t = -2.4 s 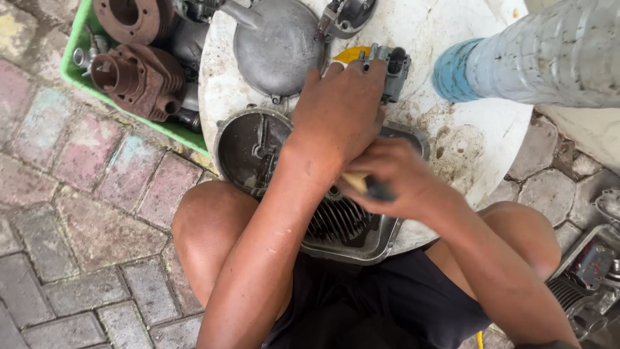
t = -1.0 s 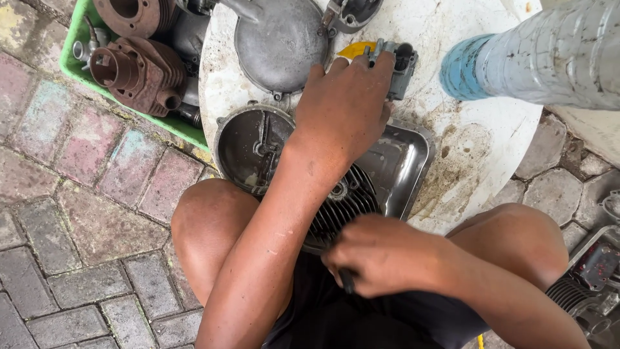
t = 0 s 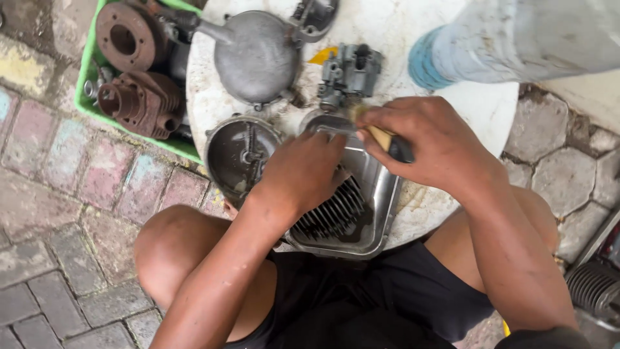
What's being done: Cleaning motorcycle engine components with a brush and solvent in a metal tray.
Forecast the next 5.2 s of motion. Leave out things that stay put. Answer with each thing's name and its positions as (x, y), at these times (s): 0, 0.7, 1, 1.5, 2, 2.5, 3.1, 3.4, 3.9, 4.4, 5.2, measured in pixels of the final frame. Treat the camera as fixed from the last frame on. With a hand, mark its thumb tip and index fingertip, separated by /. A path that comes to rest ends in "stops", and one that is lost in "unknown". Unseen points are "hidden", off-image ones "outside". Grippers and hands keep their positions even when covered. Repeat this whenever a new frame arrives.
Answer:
wooden brush with black handle tip: (382, 139) (381, 139) (380, 139) (407, 147) (413, 183) (389, 264) (431, 227) (394, 223) (401, 214) (416, 205) (479, 198)
round black finned cylinder head: (327, 202) (330, 202) (331, 206) (350, 193) (355, 184) (341, 186) (334, 192) (335, 190) (335, 194) (348, 189) (390, 141)
left hand: (348, 174)/(340, 146) (325, 189)/(322, 171) (319, 195)/(335, 164) (341, 205)/(366, 161) (330, 171)/(352, 167) (312, 208)/(337, 193) (282, 202)/(324, 157) (299, 224)/(319, 159) (294, 188)/(319, 150) (329, 189)/(351, 172) (379, 153)/(378, 116)
right hand: (361, 137)/(355, 131) (368, 136)/(362, 127) (366, 137)/(359, 126) (387, 150)/(382, 131) (415, 180)/(397, 167) (385, 265)/(377, 260) (415, 240)/(395, 212) (381, 228)/(363, 213) (384, 218)/(369, 199) (397, 211)/(387, 192) (467, 206)/(460, 187)

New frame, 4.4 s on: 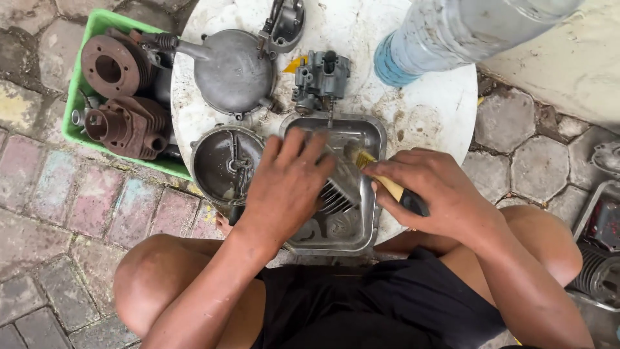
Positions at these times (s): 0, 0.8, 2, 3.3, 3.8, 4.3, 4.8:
wooden brush with black handle tip: (387, 183) (442, 171) (379, 163) (321, 164) (244, 123) (105, 103) (125, 99)
round black finned cylinder head: (325, 176) (335, 110) (357, 0) outside stops
rusty cylinder barrel with protruding sleeve: (128, 127) (128, 127) (128, 127) (81, 133) (103, 129) (102, 118) (126, 114)
left hand: (309, 181)/(329, 163) (343, 130)/(340, 99) (322, 3)/outside (97, 123)/(81, 125) (109, 142)/(120, 132) (106, 128)/(97, 130) (73, 130)/(88, 129)
right hand: (371, 191)/(360, 174) (432, 178)/(425, 163) (375, 175)/(364, 157) (299, 183)/(325, 174) (225, 145)/(235, 131) (90, 115)/(113, 121) (115, 109)/(130, 111)

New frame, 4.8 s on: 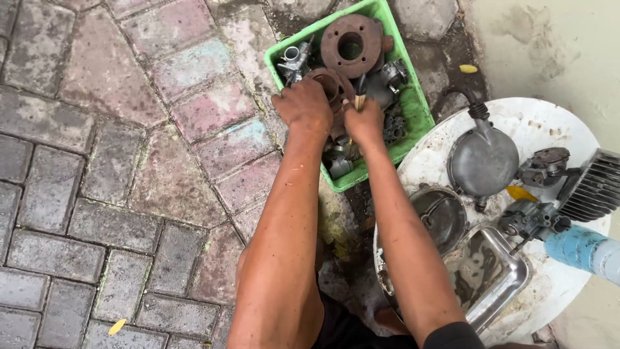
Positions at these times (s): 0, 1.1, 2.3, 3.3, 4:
wooden brush with black handle tip: (359, 99) (387, 59) outside outside outside
small grey aluminium housing: (393, 75) hidden (533, 130) (576, 341) (559, 295)
left hand: (309, 90)/(307, 91) (372, 89)/(370, 78) (522, 166)/(513, 126) outside/(575, 345) (568, 303)/(552, 286)
right hand: (347, 100)/(348, 106) (398, 69)/(396, 60) (580, 155)/(600, 128) outside (513, 342)/(520, 329)

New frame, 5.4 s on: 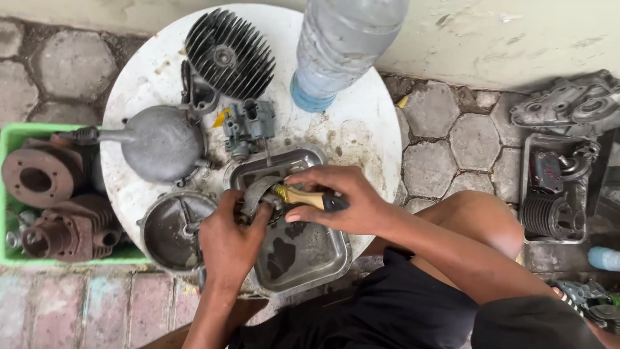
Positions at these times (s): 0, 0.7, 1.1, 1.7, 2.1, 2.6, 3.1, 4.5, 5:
wooden brush with black handle tip: (308, 199) (305, 190) (302, 190) (304, 197) (296, 198) (323, 226) (315, 196) (286, 191) (287, 199)
left hand: (263, 204)/(247, 197) (267, 194)/(250, 193) (270, 201)/(262, 177) (272, 220)/(258, 174) (273, 224)/(254, 182) (273, 224)/(253, 187) (266, 222)/(251, 185) (248, 198)/(252, 183) (245, 196)/(250, 180)
right hand: (291, 211)/(285, 179) (306, 199)/(330, 202) (323, 208)/(311, 202) (339, 213)/(309, 213) (314, 215)/(295, 207) (316, 234)/(310, 235) (319, 206)/(304, 201) (283, 202)/(275, 197) (285, 211)/(285, 205)

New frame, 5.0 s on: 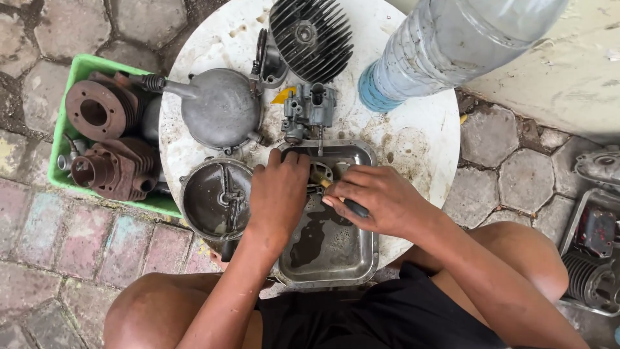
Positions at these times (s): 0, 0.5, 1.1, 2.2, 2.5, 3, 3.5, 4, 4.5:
left hand: (292, 179)/(300, 164) (293, 182)/(300, 167) (295, 184)/(301, 165) (300, 193)/(299, 165) (300, 188)/(300, 165) (303, 189)/(299, 165) stops
right hand: (333, 205)/(333, 199) (336, 198)/(329, 194) (329, 185)/(326, 186) (331, 202)/(329, 194) (337, 212)/(336, 206) (333, 209)/(330, 202) (334, 206)/(334, 201) (330, 209)/(331, 204) (333, 205)/(329, 197)

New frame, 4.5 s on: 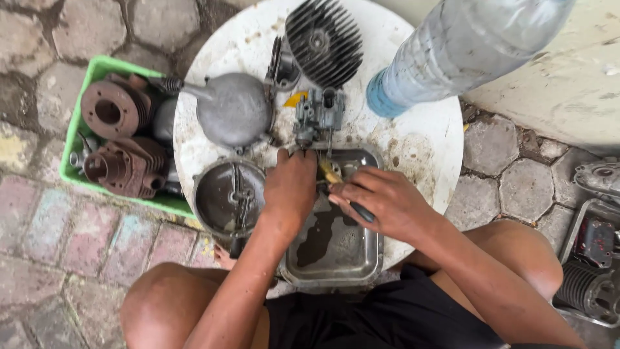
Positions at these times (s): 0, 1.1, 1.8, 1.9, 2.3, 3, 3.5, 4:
wooden brush with black handle tip: (342, 189) (383, 156) (377, 212) (370, 227) (378, 215) (372, 184) (357, 198) (368, 201)
small grey aluminium housing: (323, 173) (343, 167) (329, 207) stops
left hand: (310, 194)/(306, 162) (346, 183)/(349, 155) (331, 231)/(324, 194) (323, 233)/(320, 191) (318, 230)/(316, 192) (320, 229)/(320, 187) stops
right hand: (340, 203)/(337, 196) (382, 146)/(372, 153) (371, 213)/(363, 216) (360, 237)/(350, 237) (370, 219)/(363, 219) (368, 189)/(361, 189) (354, 204)/(349, 203) (367, 206)/(358, 204)

